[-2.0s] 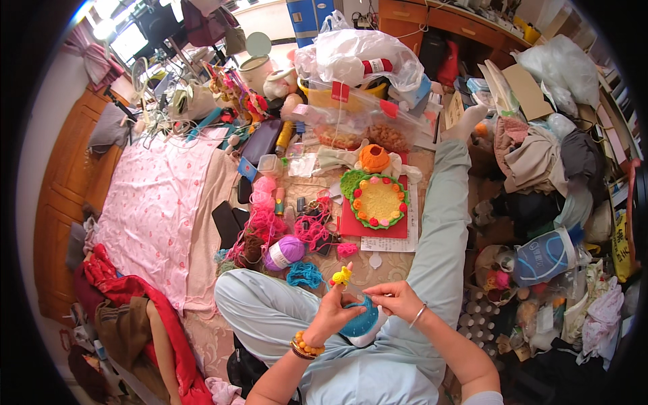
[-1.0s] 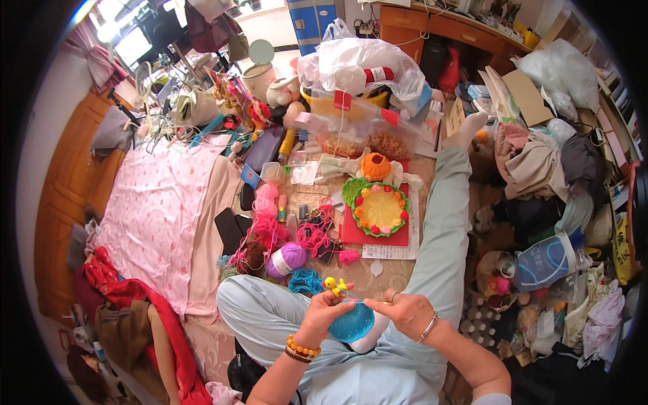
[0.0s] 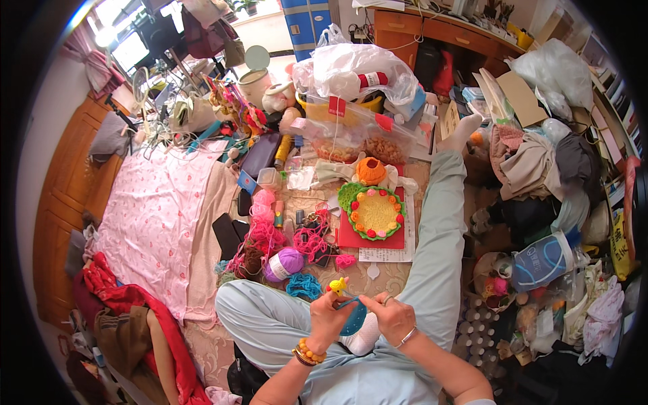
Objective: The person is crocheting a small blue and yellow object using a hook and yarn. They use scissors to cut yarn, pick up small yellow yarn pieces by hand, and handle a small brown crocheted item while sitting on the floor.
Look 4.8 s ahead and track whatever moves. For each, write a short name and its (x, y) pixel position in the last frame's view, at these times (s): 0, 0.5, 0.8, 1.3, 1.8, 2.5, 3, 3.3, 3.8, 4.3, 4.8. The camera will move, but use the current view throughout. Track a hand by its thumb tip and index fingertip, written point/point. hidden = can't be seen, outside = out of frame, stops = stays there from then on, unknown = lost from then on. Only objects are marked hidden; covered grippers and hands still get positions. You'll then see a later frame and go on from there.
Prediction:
metal crochet hook: (357, 298) (356, 305) (359, 316) (362, 310) (361, 306) (368, 306) (364, 306) (367, 307) (367, 313) (364, 305) (363, 308)
left hand: (351, 304)/(347, 292) (357, 316)/(360, 308) (350, 316)/(343, 287) (365, 316)/(342, 275) (362, 312)/(328, 271) (355, 309)/(338, 276) (358, 315)/(356, 300) (358, 313)/(348, 280) (354, 319)/(353, 310) (355, 313)/(356, 295) (353, 312)/(357, 301)
right hand: (377, 308)/(365, 299) (372, 316)/(359, 305) (377, 324)/(360, 314) (376, 320)/(363, 308) (374, 315)/(365, 306) (377, 310)/(370, 301) (374, 317)/(363, 307) (374, 315)/(366, 303) (382, 319)/(369, 311) (375, 310)/(366, 299) (389, 314)/(366, 310)

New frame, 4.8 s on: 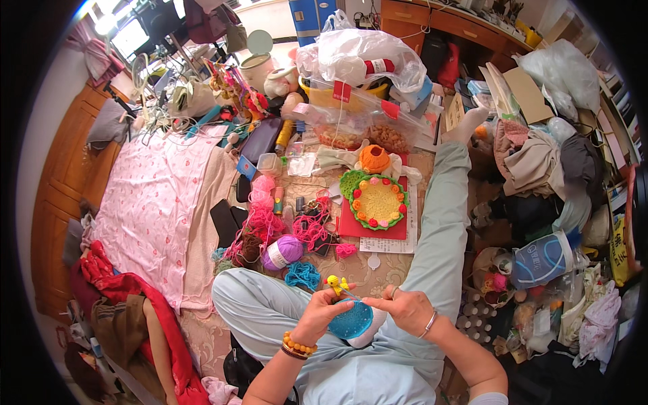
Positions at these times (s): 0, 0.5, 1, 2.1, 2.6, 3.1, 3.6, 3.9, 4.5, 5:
left hand: (352, 303)/(357, 292) (359, 306)/(354, 282) (353, 303)/(353, 287) (361, 317)/(345, 281) (361, 309)/(335, 271) (362, 309)/(332, 269) (354, 306)/(342, 272) (355, 309)/(354, 285) (354, 309)/(349, 278) (358, 311)/(357, 302)
right hand: (389, 306)/(366, 301) (371, 311)/(363, 302) (385, 306)/(370, 298) (380, 321)/(367, 308) (376, 312)/(365, 299) (377, 311)/(367, 302) (382, 307)/(372, 296) (383, 311)/(370, 302) (384, 305)/(375, 294) (371, 307)/(362, 301)

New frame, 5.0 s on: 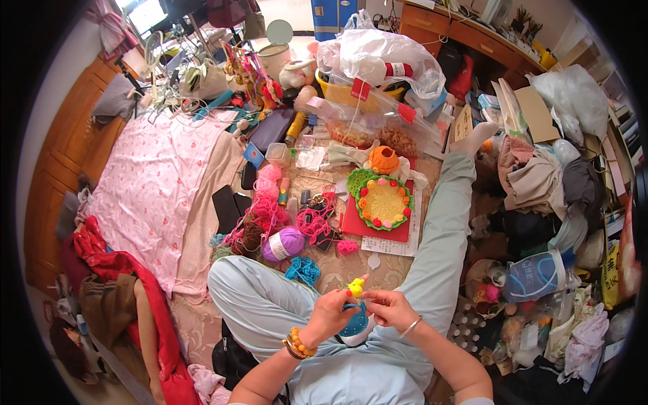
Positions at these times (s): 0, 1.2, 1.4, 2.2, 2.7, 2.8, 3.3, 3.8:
left hand: (355, 310)/(354, 300) (350, 300)/(351, 285) (349, 298)/(352, 288) (357, 302)/(350, 276) (352, 302)/(353, 284) (356, 307)/(358, 287) (352, 309)/(344, 268) (358, 304)/(341, 264)
right hand: (369, 306)/(360, 299) (386, 306)/(363, 297) (386, 306)/(363, 297) (363, 307)/(359, 294) (379, 305)/(374, 293) (375, 307)/(368, 294) (376, 314)/(362, 304) (372, 306)/(363, 294)

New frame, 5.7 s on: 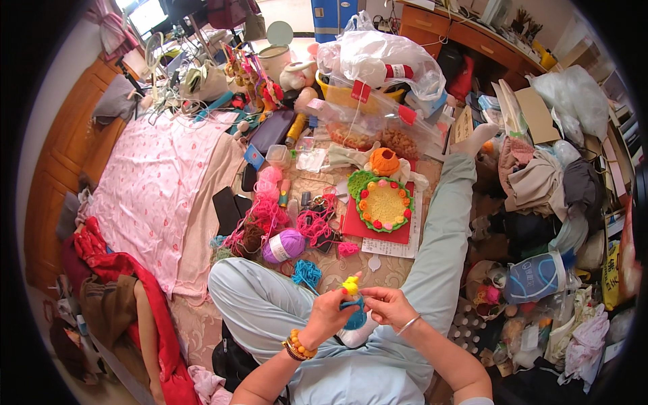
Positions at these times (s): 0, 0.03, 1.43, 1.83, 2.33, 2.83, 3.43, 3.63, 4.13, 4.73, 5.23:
blue crocheted round piece: (354, 314) (354, 313) (349, 317) (351, 317) (346, 312) (349, 313) (353, 317) (350, 318) (343, 324) (342, 322) (348, 324)
metal crochet hook: (362, 295) (363, 293) (356, 298) (353, 298) (368, 300) (359, 309) (362, 305) (364, 304) (360, 307) (364, 303) (359, 305)
loose bundle of blue yarn: (306, 273) (306, 273) (306, 273) (306, 273) (306, 273) (306, 273) (336, 284) (330, 281) stops
left hand: (355, 308)/(354, 293) (355, 308)/(355, 291) (349, 302)/(352, 288) (354, 304)/(351, 284) (346, 301)/(344, 280) (349, 310)/(345, 289) (355, 310)/(333, 273) (355, 304)/(335, 271) (351, 309)/(351, 294) (350, 309)/(351, 282) (352, 314)/(350, 307)
right hand: (367, 302)/(359, 293) (367, 301)/(360, 293) (382, 308)/(362, 299) (369, 309)/(359, 298) (375, 304)/(372, 292) (377, 316)/(363, 307) (367, 314)/(359, 301) (368, 312)/(361, 302) (378, 313)/(367, 305) (379, 309)/(370, 298) (367, 311)/(357, 303)

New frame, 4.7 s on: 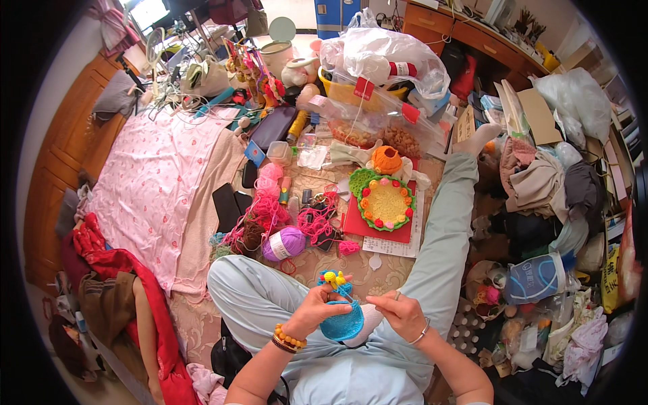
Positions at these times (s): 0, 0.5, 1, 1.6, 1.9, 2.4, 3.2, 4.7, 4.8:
blue crocheted round piece: (343, 321) (349, 323) (349, 318) (348, 323) (344, 323) (355, 320) (350, 317) (353, 315) (353, 311)
left hand: (351, 308)/(352, 281) (353, 313)/(351, 306) (353, 306)/(356, 288) (357, 306)/(357, 284) (353, 307)/(356, 296) (352, 310)/(356, 298) (347, 299)/(351, 289) (357, 306)/(351, 281) (357, 304)/(349, 279)
right hand: (380, 308)/(372, 297) (369, 310)/(358, 302) (371, 304)/(362, 294) (373, 308)/(362, 297) (383, 306)/(372, 299) (374, 311)/(363, 301) (383, 310)/(365, 303) (365, 309)/(362, 302) (363, 307)/(362, 302)

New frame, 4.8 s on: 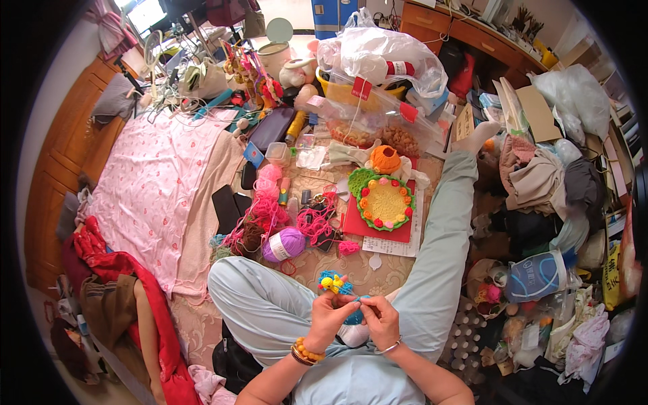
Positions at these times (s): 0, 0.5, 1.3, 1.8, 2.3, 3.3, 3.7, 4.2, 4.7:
blue crocheted round piece: (352, 312) (347, 312) (342, 325) (339, 330) (348, 320) (353, 319) (352, 322) (355, 324) (359, 324)
metal crochet hook: (358, 299) (353, 301) (355, 307) (372, 291) (359, 298) (362, 297) (361, 300) stops
left hand: (356, 305)/(347, 280) (345, 304)/(344, 282) (350, 313)/(348, 309) (350, 321)/(349, 314) (353, 308)/(354, 303) (357, 306)/(356, 291) (358, 308)/(349, 280) (356, 307)/(348, 281) (341, 291)/(350, 297)
right hand: (361, 308)/(361, 303) (374, 308)/(359, 298) (375, 311)/(368, 306) (382, 305)/(374, 302) (363, 307)/(356, 305) (368, 293)/(366, 295) (360, 304)/(361, 295) (363, 316)/(360, 302) (366, 311)/(360, 305)

